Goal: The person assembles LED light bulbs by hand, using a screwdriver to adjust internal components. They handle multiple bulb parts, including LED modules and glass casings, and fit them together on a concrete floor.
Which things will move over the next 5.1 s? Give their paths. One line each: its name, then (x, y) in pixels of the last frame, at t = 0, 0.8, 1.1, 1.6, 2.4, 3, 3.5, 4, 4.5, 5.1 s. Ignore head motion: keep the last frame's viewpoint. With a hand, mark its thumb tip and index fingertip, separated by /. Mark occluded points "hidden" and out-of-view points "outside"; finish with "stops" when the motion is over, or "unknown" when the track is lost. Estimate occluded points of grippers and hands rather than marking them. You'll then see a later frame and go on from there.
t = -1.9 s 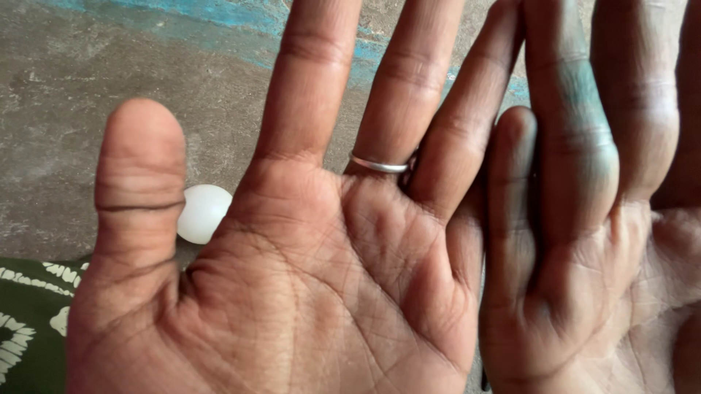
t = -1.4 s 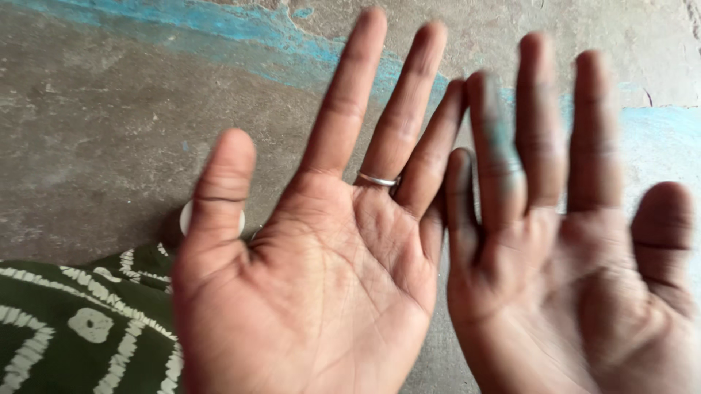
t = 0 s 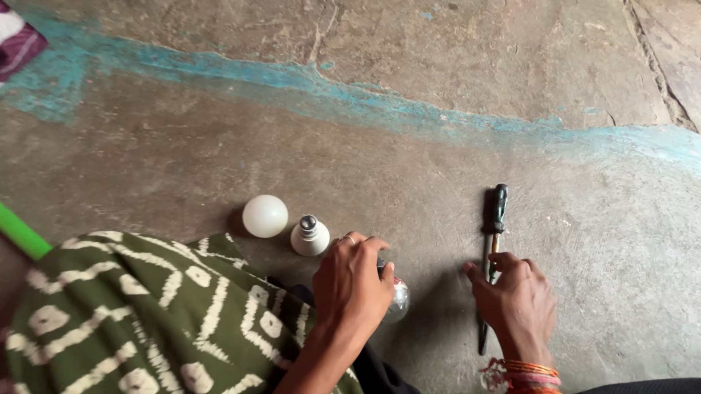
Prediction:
clear bulb with red band: (395, 298) (414, 318) (407, 268) (378, 224) (385, 232) (376, 217) (378, 219) (439, 284) (417, 293) (417, 293)
black-handled screwdriver: (494, 257) (546, 248) (592, 238) (608, 193) (556, 228) (568, 228) (552, 229) (547, 233) (537, 238) (548, 225)
left hand: (390, 268)/(382, 242) (394, 343)/(403, 300) (424, 305)/(414, 257) (406, 205)/(386, 191) (423, 209)/(425, 195) (386, 176)/(398, 168) (374, 171)/(392, 164) (456, 281)/(446, 274) (378, 246)/(391, 209) (351, 264)/(347, 234)
right hand: (468, 269)/(493, 264) (529, 254)/(521, 255) (573, 235)/(563, 232) (616, 201)/(610, 196) (565, 253)/(586, 245) (582, 253)/(613, 245) (566, 255)/(588, 244) (560, 240)/(551, 244) (535, 237)/(524, 250) (556, 230)/(549, 239)

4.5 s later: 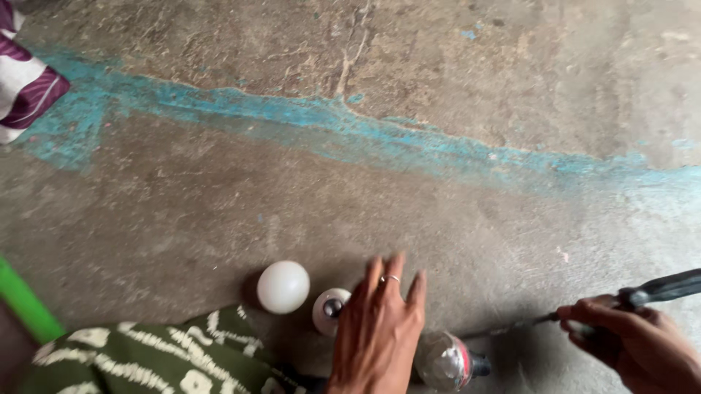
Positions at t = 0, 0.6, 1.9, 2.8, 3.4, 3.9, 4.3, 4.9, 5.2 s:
white LED bulb body: (330, 311) (326, 300) (410, 248) (395, 234) (394, 233) (392, 235) (385, 233) (384, 238) (385, 239)
black-handled screwdriver: (586, 310) (599, 293) (598, 321) (587, 346) (570, 344) (575, 343) (579, 344) (576, 336) (594, 322)
left hand: (404, 312)/(418, 271) (374, 329)/(371, 295) (385, 248)/(397, 232) (358, 227)/(386, 223) (361, 230)/(388, 224) (361, 232)/(386, 222) (357, 230)/(386, 221) (363, 240)/(386, 224) (358, 238)/(378, 223)
right hand: (582, 299)/(568, 311) (607, 292)/(598, 300) (584, 313)/(617, 328) (574, 353)/(621, 379) (568, 352)/(611, 375) (575, 349)/(621, 368) (579, 349)/(622, 368) (566, 340)/(605, 360) (582, 311)/(591, 327)

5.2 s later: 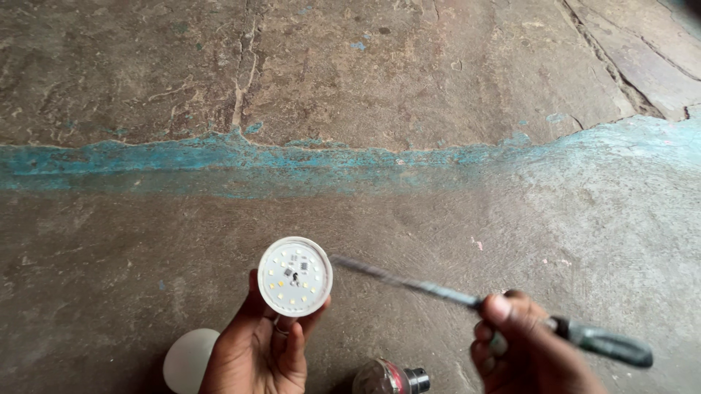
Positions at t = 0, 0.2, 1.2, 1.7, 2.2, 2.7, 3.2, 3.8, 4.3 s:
white LED bulb body: (295, 277) (279, 268) (370, 318) (355, 280) (354, 259) (350, 252) (359, 254) stops
black-handled screwdriver: (498, 310) (485, 309) (448, 306) stops
left hand: (261, 287)/(285, 262) (248, 279)/(272, 254) (327, 300)/(360, 287) (313, 268)/(338, 249) (315, 221)/(356, 238) (300, 237)/(339, 241) (311, 241)/(341, 247) (313, 239)/(341, 250) (315, 236)/(344, 250)
right hand: (490, 298)/(501, 310) (460, 300)/(466, 315) (375, 331)/(402, 273) (369, 277)/(366, 251) (395, 252)/(388, 220) (381, 246)/(381, 230) (383, 244)/(379, 231) (382, 250)/(382, 236) (384, 253)/(384, 235)

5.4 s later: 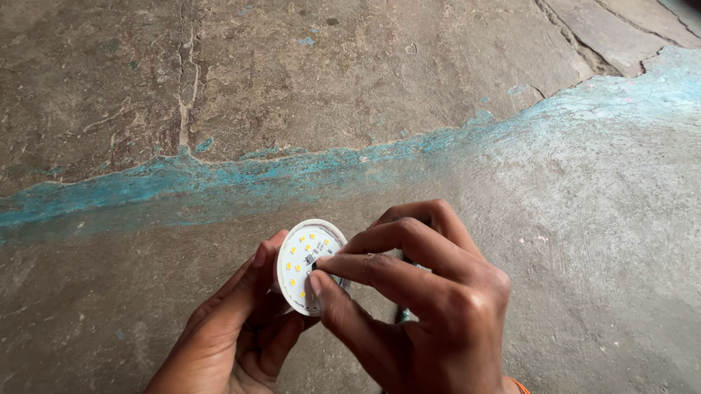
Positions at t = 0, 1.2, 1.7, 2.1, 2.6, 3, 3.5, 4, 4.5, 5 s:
white LED bulb body: (311, 267) (296, 269) (300, 267) (311, 269) (310, 268) (310, 268) (312, 265) (314, 263) (314, 269) (320, 270)
left hand: (255, 253)/(287, 253) (274, 265)/(263, 239) (295, 273)/(255, 213) (307, 275)/(266, 206) (304, 277)/(269, 205) (302, 275)/(272, 208) (264, 267)/(278, 245) (268, 266)/(298, 262) (267, 271)/(302, 268) (274, 269)/(306, 271)
right hand: (316, 277)/(326, 257) (322, 284)/(340, 270) (332, 282)/(344, 286) (341, 266)/(316, 269) (339, 275)/(331, 284) (336, 269)/(317, 278) (325, 283)/(334, 259) (332, 272)/(332, 259) (322, 279)/(332, 260) (321, 281)/(340, 262)

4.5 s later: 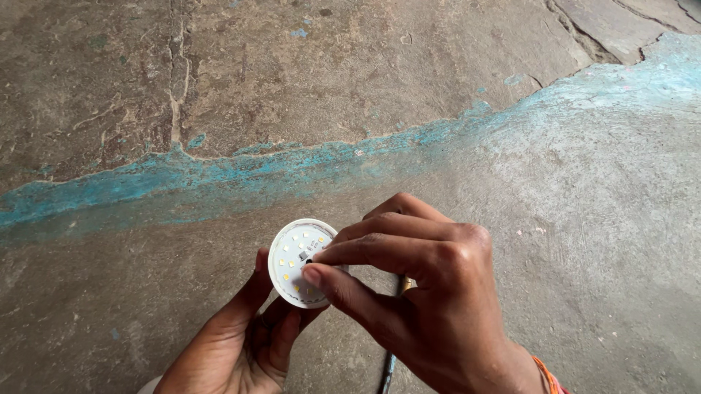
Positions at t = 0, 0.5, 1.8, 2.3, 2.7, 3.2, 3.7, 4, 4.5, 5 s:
white LED bulb body: (307, 264) (313, 264) (321, 264) (318, 267) (316, 274) (320, 282) (324, 310) (336, 321) (368, 351) (393, 372)
left hand: (260, 266)/(296, 263) (267, 265)/(300, 266) (309, 271)/(303, 259) (298, 279)/(298, 260) (305, 294)/(293, 271) (311, 299)/(300, 267) (317, 327)/(306, 305) (316, 341)/(312, 320) (349, 383)/(344, 363) outside/(354, 383)
right hand: (313, 274)/(322, 254) (311, 276)/(331, 257) (312, 303)/(317, 222) (309, 308)/(313, 225) (317, 301)/(308, 232) (323, 308)/(304, 244) (326, 342)/(301, 288) (340, 361)/(333, 322) outside/(350, 357) outside/(364, 389)

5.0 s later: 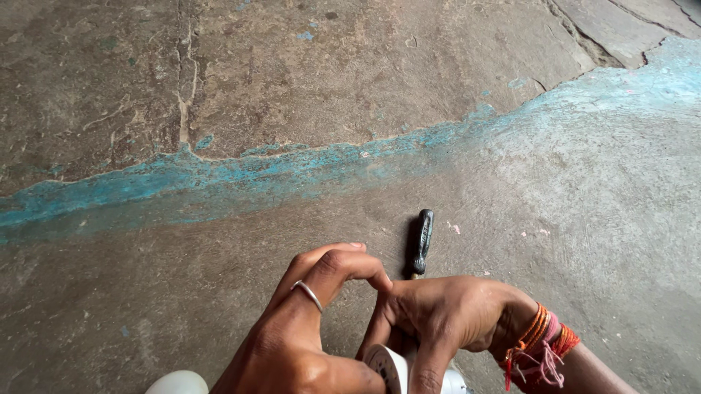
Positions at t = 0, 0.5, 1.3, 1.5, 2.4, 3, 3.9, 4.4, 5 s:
white bulb dome: (177, 384) (177, 384) (177, 384) (177, 384) (204, 384) (207, 312) (252, 264) (387, 308) (551, 339)
white LED bulb body: (403, 373) (380, 353) (365, 314) (367, 303) (370, 301) (369, 297) (371, 266) (396, 238) (371, 258)
left hand: outside/(365, 383) (372, 367)/(362, 343) (356, 331)/(346, 302) (353, 318)/(328, 287) (204, 326)/(154, 325) (245, 322)/(220, 271) (278, 271)/(256, 235) (394, 293)/(363, 264) (334, 282)/(339, 240)
right hand: outside/(373, 391) outside/(365, 376) (350, 327)/(349, 297) (360, 314)/(355, 292) (337, 326)/(361, 302) (334, 327)/(360, 298) (330, 298)/(352, 253) (346, 263)/(375, 236) (325, 289)/(350, 259)

